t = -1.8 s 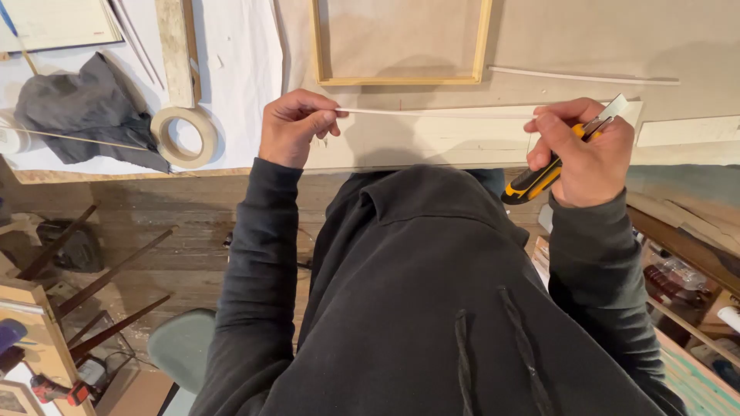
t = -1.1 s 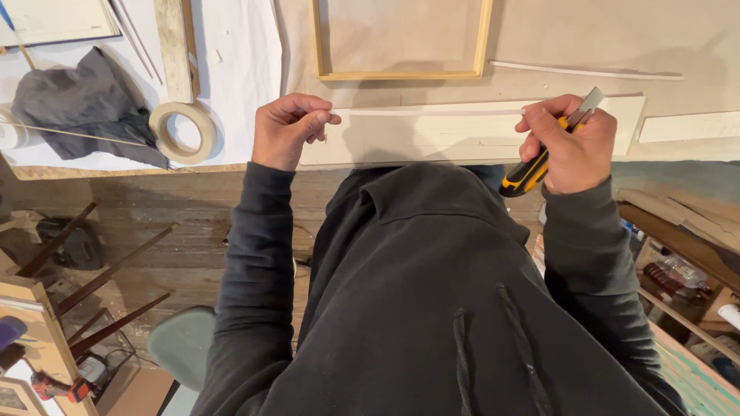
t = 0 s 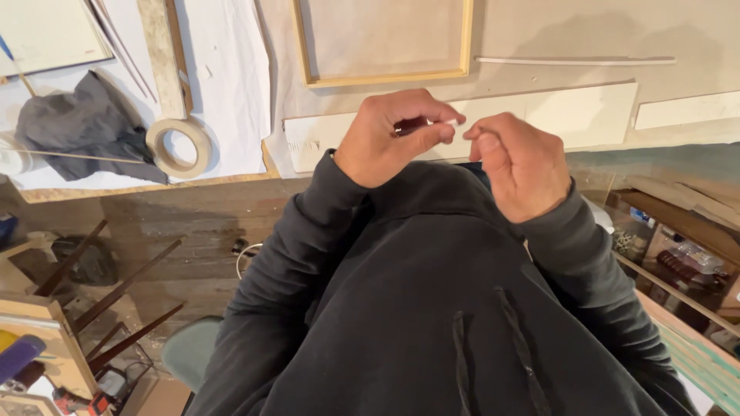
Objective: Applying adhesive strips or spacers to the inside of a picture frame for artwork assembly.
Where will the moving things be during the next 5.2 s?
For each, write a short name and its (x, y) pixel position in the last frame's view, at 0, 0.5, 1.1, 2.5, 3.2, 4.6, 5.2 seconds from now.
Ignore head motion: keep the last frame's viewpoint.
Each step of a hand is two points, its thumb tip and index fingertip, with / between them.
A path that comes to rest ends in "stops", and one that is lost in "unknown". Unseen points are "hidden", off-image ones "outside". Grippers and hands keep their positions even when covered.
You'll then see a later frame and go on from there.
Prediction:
thin white spacer strip: (402, 127) (391, 122) (392, 123) (399, 94) (420, 84) (418, 90) (422, 94)
yellow and black utility knife: (482, 151) (481, 156) (481, 160) (520, 129) (498, 101) (489, 107) (490, 112)
left hand: (445, 126)/(455, 117) (454, 155)/(463, 138) (454, 156)/(466, 141) (429, 87)/(439, 87) (440, 76)/(451, 74) (439, 82)/(449, 80) (438, 89)/(447, 85)
right hand: (487, 130)/(479, 132) (474, 149)/(483, 148) (474, 155)/(486, 156) (497, 143)/(508, 112) (489, 120)/(501, 64) (482, 130)/(497, 83) (483, 130)/(498, 86)

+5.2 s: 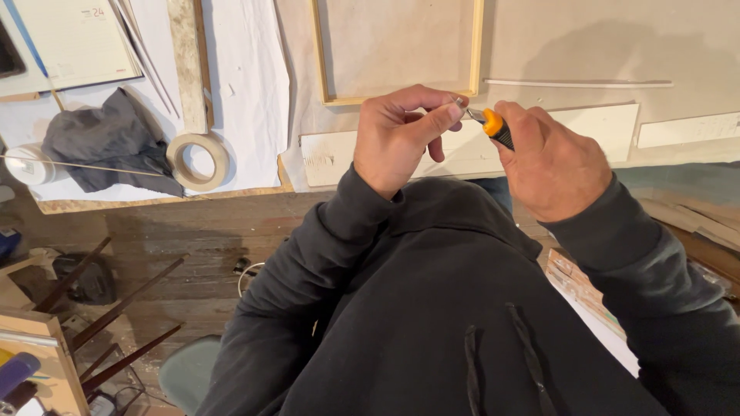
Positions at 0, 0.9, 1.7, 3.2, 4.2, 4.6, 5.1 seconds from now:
thin white spacer strip: (437, 111) (444, 109) (408, 145) (420, 114) (416, 133) stops
yellow and black utility knife: (499, 128) (515, 140) (516, 144) (553, 135) hidden hidden hidden
left hand: (452, 106)/(460, 104) (466, 108)/(474, 98) (474, 116)/(470, 109) (318, 110)/(298, 101) (483, 152)/(491, 142) (481, 155)/(488, 145) (480, 157)/(488, 148)
right hand: (494, 145)/(507, 104) (502, 142)/(517, 115) (501, 148)/(514, 117) (517, 139)/(517, 139) (497, 155)/(507, 160) stops

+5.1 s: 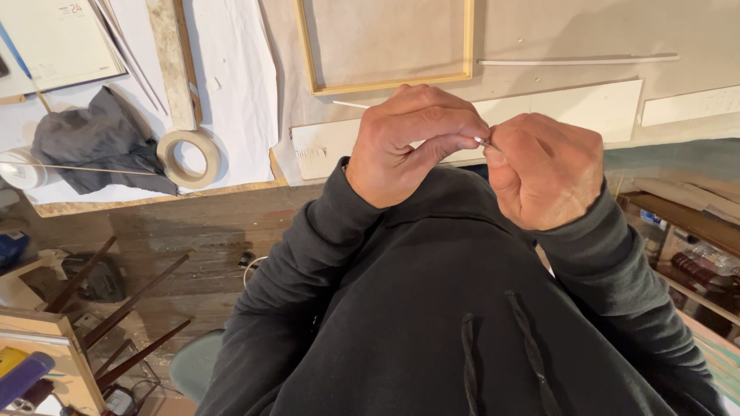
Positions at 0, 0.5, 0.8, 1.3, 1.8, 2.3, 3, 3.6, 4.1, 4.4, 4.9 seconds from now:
thin white spacer strip: (406, 120) (405, 120) (405, 120) (403, 120) (435, 97) (433, 96) (433, 96) (431, 99) stops
yellow and black utility knife: hidden hidden hidden (524, 179) (511, 124) (506, 115) (505, 116) (500, 121) stops
left hand: (473, 141)/(481, 130) (473, 142)/(479, 131) (475, 143)/(480, 131) (457, 112)/(463, 103) (454, 93)/(460, 91) (450, 92)/(459, 91) (448, 91)/(456, 92) (446, 94)/(453, 92) stops
right hand: (489, 141)/(504, 142) (487, 140)/(500, 143) (487, 142)/(501, 144) (545, 134)/(514, 139) (495, 133)/(517, 100) (494, 128)/(516, 91) (491, 130)/(514, 96) (493, 138)/(515, 105) stops

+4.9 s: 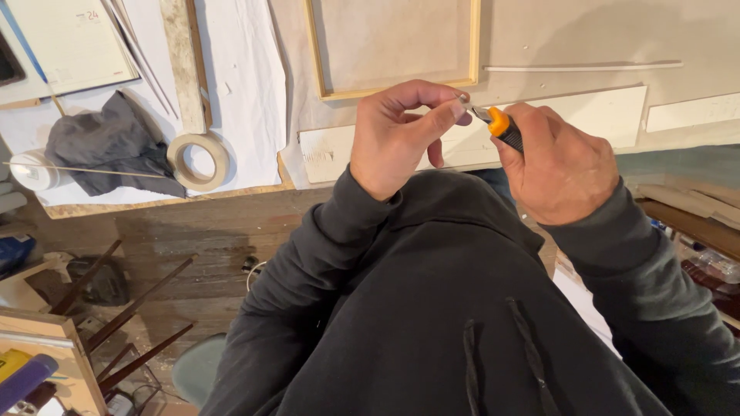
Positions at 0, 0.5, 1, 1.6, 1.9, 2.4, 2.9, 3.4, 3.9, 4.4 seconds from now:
thin white spacer strip: (437, 109) (453, 105) (412, 111) (390, 93) (388, 83) (387, 92) (389, 93) (389, 94) (389, 96) (395, 96)
yellow and black utility knife: (505, 128) (482, 151) (550, 107) (589, 29) stops
left hand: (452, 104)/(461, 100) (393, 12)/outside (332, 80)/(328, 79) (317, 87)/(317, 89) (311, 92)/(299, 86) (329, 119)/(321, 94) (331, 114)/(325, 98) (332, 115)/(327, 103) (332, 113)/(329, 106) (333, 109)/(329, 106)
right hand: (493, 141)/(515, 108) (457, 173)/(450, 159) (536, 107)/(528, 102) (454, 115)/(456, 93) (455, 86)/(453, 82) (455, 84)/(453, 83) (454, 82)/(456, 86) (451, 85)/(451, 85) (451, 85)/(453, 88) (460, 103)/(460, 88)

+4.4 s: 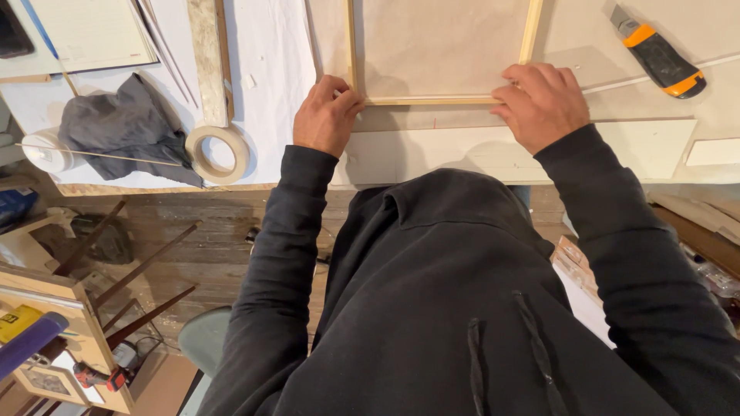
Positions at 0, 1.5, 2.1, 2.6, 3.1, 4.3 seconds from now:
thin white spacer strip: (428, 97) (422, 105) (454, 92) (454, 92) (442, 97) (453, 92)
light wooden picture frame: (439, 45) (452, 33) (467, 25) (455, 47) stops
left hand: (360, 104)/(356, 101) outside (439, 115)/(441, 103) (415, 114)/(417, 103) (391, 107)/(394, 101) (411, 108)/(403, 71)
right hand: (496, 111)/(499, 96) (540, 82)/(559, 62) unknown

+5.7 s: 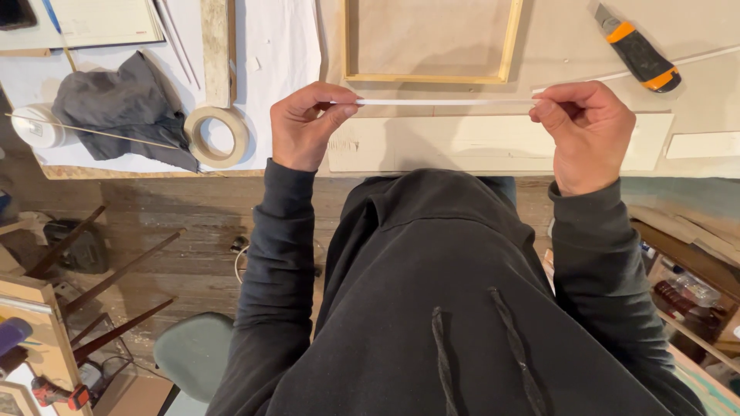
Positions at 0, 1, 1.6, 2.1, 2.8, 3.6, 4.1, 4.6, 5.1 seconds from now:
thin white spacer strip: (446, 102) (433, 124) (412, 133) (411, 120) (408, 119) (408, 117) (408, 116) (421, 134) (442, 104)
yellow and black utility knife: (638, 52) (622, 46) (526, 136) (497, 146) (498, 151) (497, 152) (498, 152) (525, 171) (527, 135)
left hand: (353, 108)/(352, 98) (452, 129)/(451, 124) (468, 130)/(473, 121) (477, 145)/(484, 132) (477, 150)/(482, 135) (477, 148)/(485, 136) (479, 150)/(488, 136) (476, 134)/(481, 125) (460, 98)/(468, 94)
right hand: (539, 100)/(550, 94) (607, 62)/(634, 39) (532, 106)/(527, 100) (497, 144)/(502, 141) (496, 148)/(503, 146) (491, 147)/(506, 151) (490, 145)/(503, 148) (514, 139)/(510, 148) (511, 141)/(531, 103)

